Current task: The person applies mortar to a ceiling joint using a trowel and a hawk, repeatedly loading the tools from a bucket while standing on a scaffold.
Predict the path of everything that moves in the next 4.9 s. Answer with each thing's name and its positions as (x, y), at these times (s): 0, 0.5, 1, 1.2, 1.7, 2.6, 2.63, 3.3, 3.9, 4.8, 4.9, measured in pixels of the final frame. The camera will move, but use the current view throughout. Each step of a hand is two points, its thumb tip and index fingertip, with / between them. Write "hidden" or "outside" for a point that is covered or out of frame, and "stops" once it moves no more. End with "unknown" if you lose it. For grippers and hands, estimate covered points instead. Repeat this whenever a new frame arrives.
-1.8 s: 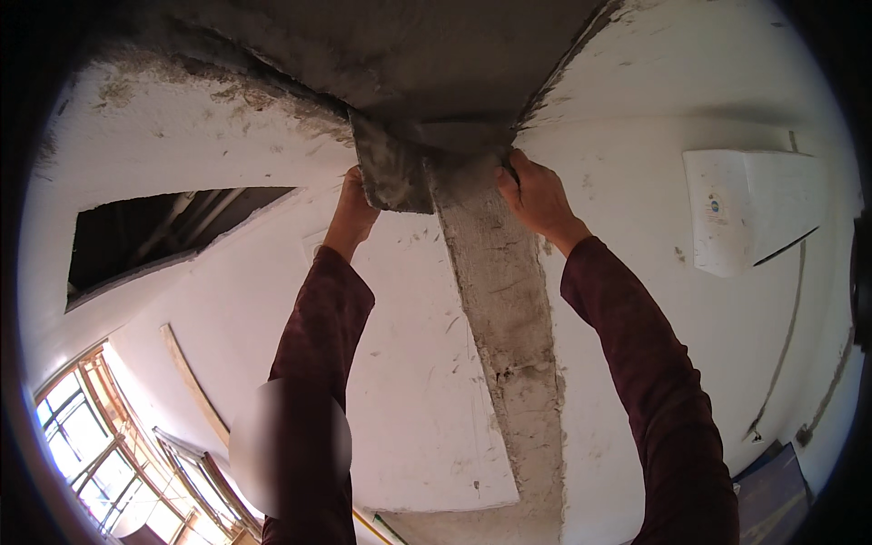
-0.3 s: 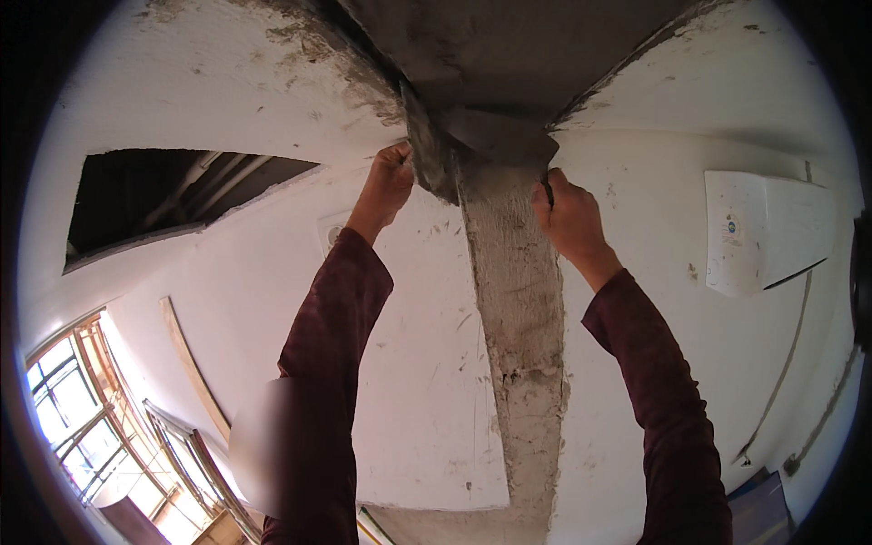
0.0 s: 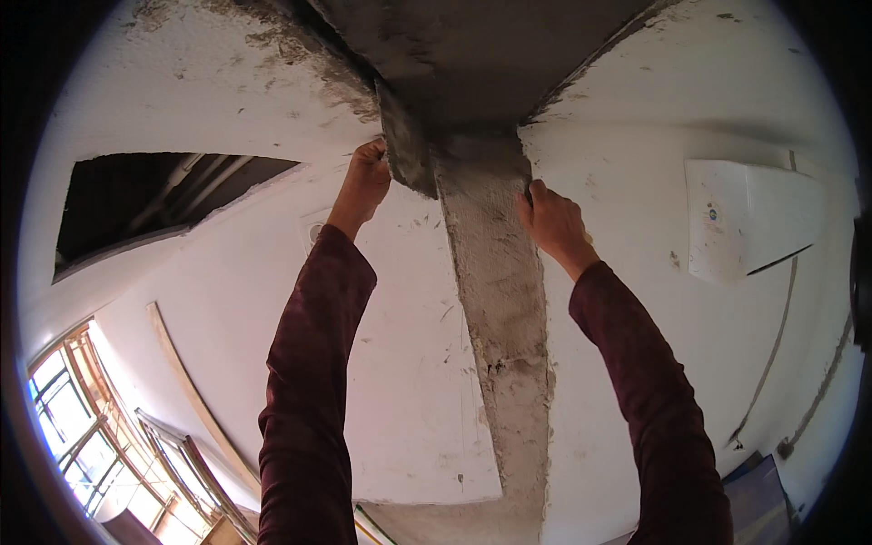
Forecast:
wooden-handled pointed trowel: (488, 150) (492, 158) (492, 132) (499, 122) (516, 149) (493, 130) (499, 137) (475, 120) (476, 140) (494, 135) (495, 130)
right hand: (524, 200)/(539, 197) (548, 201)/(560, 189) (551, 188)/(569, 177) (570, 184)/(592, 169) (585, 236)/(602, 243) (531, 181)/(542, 182) (537, 191)/(547, 192) (516, 177)/(530, 181) (506, 190)/(518, 186) (574, 185)/(575, 181) (578, 178)/(582, 177)

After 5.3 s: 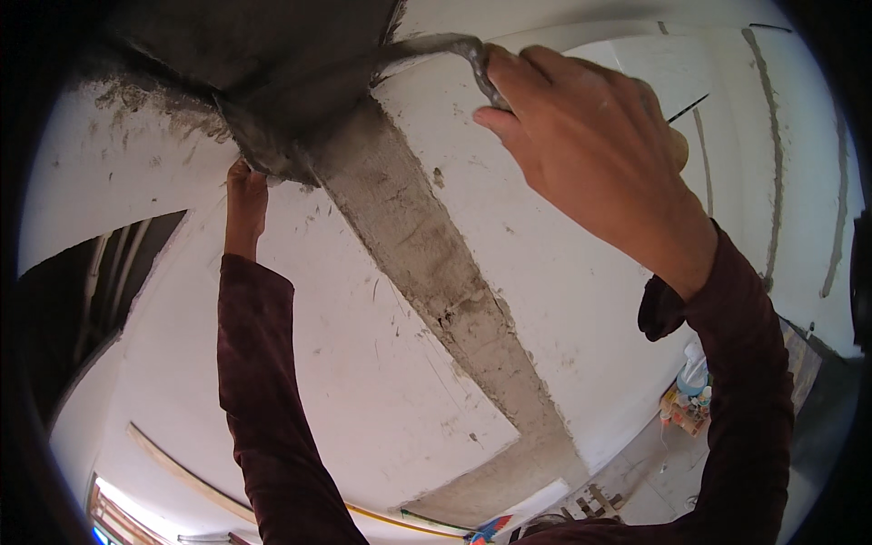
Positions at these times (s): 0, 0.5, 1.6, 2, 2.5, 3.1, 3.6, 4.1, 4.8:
rectangular mortar hawk: (267, 146) (282, 145) (285, 137) (265, 154) (253, 156) (249, 153) (249, 153) (245, 157) (254, 150)
wooden-handled pointed trowel: (368, 71) (353, 92) (415, 80) (339, 99) (325, 105) (368, 98) (338, 99) (366, 133) (346, 116)
left hand: (268, 156)/(276, 152) (275, 148)/(287, 141) (275, 143)/(293, 149) (274, 165)/(263, 144) (272, 170)/(260, 149) (265, 171)/(255, 151) (269, 172)/(254, 149) (262, 177)/(247, 154) (267, 163)/(254, 141)
right hand: (503, 111)/(509, 82) (421, 103)/(423, 80) (489, 132)/(498, 134) (402, 125)/(406, 119) (380, 127)/(390, 123) (419, 133)/(428, 125) (381, 132)/(394, 125) (429, 157)/(443, 142) (420, 124)/(423, 118)

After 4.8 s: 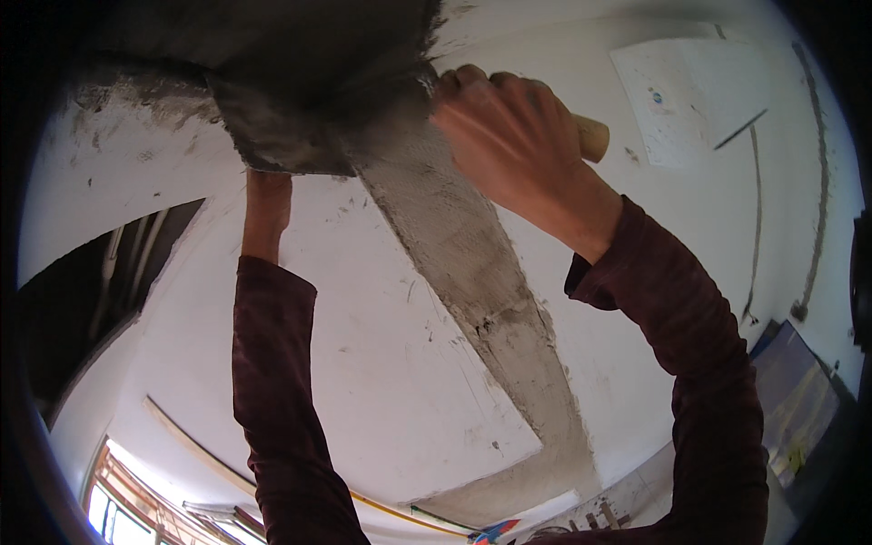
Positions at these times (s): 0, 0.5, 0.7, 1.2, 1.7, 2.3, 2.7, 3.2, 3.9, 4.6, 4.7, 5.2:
rectangular mortar hawk: (279, 134) (304, 132) (306, 131) (305, 126) (309, 126) (307, 130) (304, 134) (310, 128) (296, 130) (315, 116) (315, 116) (302, 123)
wooden-handled pointed trowel: (381, 98) (353, 46) (338, 20) (394, 63) (222, 28) (383, 43) (303, 17) (362, 47) (413, 73) (269, 64) (254, 43) (376, 75)
left hand: (294, 148)/(281, 124) (296, 149)/(303, 134) (303, 144)/(310, 130) (298, 151)/(309, 130) (299, 132)/(316, 125) (299, 150)/(311, 133) (297, 140)/(309, 136) (299, 152)/(313, 138) (299, 139)/(307, 137) (303, 118)/(326, 126) (304, 118)/(326, 125) (300, 134)/(312, 129)
right hand: (471, 113)/(475, 106) (513, 88)/(550, 71) (546, 68)/(582, 38) (561, 132)/(565, 96) (481, 72)/(534, 65) (564, 104)/(562, 96) (517, 72)/(538, 64) (513, 55)/(517, 48) (563, 116)/(573, 90) (462, 32)/(493, 17) (497, 17)/(528, 2) (489, 113)/(482, 88)

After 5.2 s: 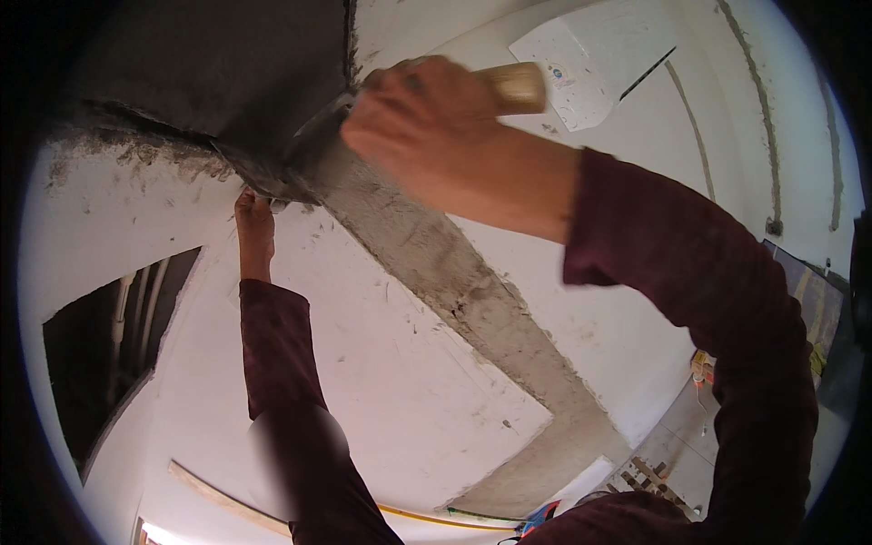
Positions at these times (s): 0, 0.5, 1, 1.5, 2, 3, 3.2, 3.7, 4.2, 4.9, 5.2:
rectangular mortar hawk: (267, 177) (271, 181) (271, 177) (275, 171) (263, 185) (255, 184) (260, 183) (258, 189) (253, 194) (249, 192) (262, 184)
wooden-handled pointed trowel: (319, 132) (262, 123) (309, 128) (355, 10) (703, 280) (661, 306) (595, 268) (329, 149) (314, 146) (348, 156) (332, 149)
left hand: (267, 186)/(275, 180) (269, 189)/(272, 179) (270, 193)/(274, 182) (266, 185)/(278, 185) (264, 194)/(264, 186) (261, 195)/(261, 185) (261, 194)/(261, 184) (265, 197)/(258, 186) (269, 207)/(253, 190) (266, 204)/(250, 186) (269, 193)/(260, 177)
right hand: (387, 136)/(380, 123) (394, 119)/(402, 112) (384, 120)/(387, 122) (561, 78)/(562, 43) (728, 335)/(736, 332) (691, 352)/(699, 345) (639, 316)/(647, 311) (376, 184)/(386, 177) (351, 173)/(360, 167) (404, 177)/(415, 164) (397, 155)/(394, 145)

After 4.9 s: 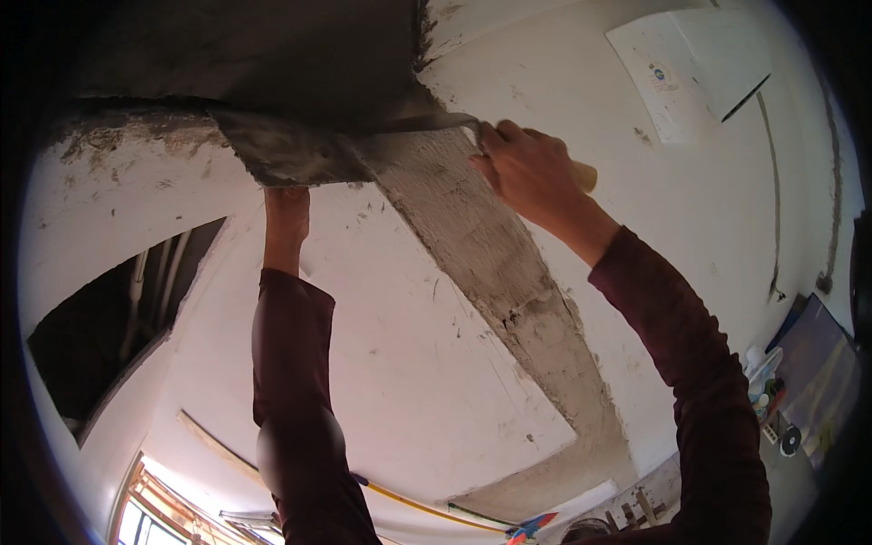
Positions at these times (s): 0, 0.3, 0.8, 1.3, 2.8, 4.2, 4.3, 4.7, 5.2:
rectangular mortar hawk: (290, 151) (305, 144) (301, 142) (294, 145) (383, 466) outside outside outside outside
wooden-handled pointed trowel: (413, 124) (392, 113) (351, 79) (278, 44) (523, 499) (582, 533) (572, 536) outside outside
left hand: (308, 167)/(292, 145) (310, 156)/(303, 136) (307, 153)/(312, 149) (300, 161)/(301, 146) (387, 474)/(398, 448) outside outside outside outside
right hand: (481, 160)/(496, 147) (477, 134)/(476, 120) (472, 90)/(491, 92) (469, 16)/(518, 11) (586, 497)/(568, 484) (600, 542)/outside (596, 539)/outside outside outside

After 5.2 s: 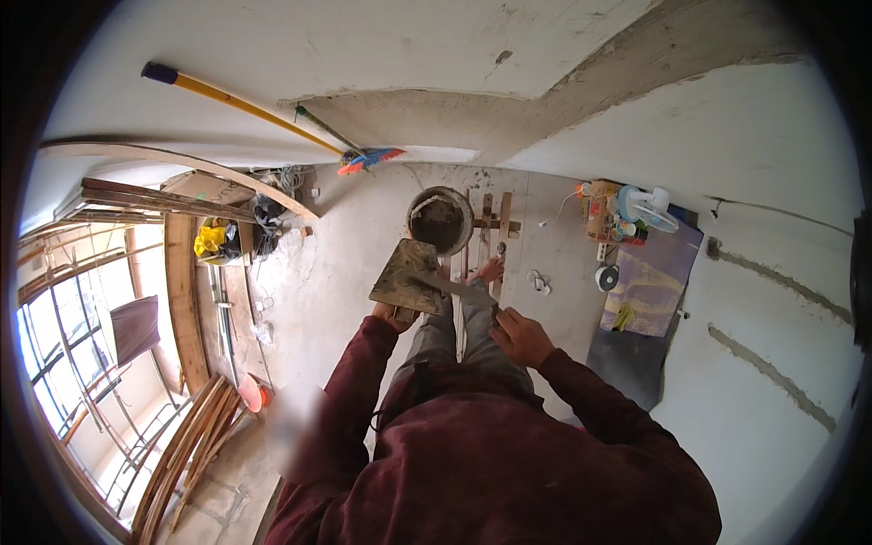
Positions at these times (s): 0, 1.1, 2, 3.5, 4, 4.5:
wooden-handled pointed trowel: (461, 290) (498, 246) (674, 271) (625, 277) (628, 281) (681, 267)
left hand: (394, 279)/(411, 271) (442, 259)/(447, 252) unknown
right hand: (495, 335)/(500, 320) (487, 284)/(496, 280) (636, 349)/(646, 333) (587, 328)/(593, 324) (592, 331)/(597, 330) (630, 328)/(641, 313)

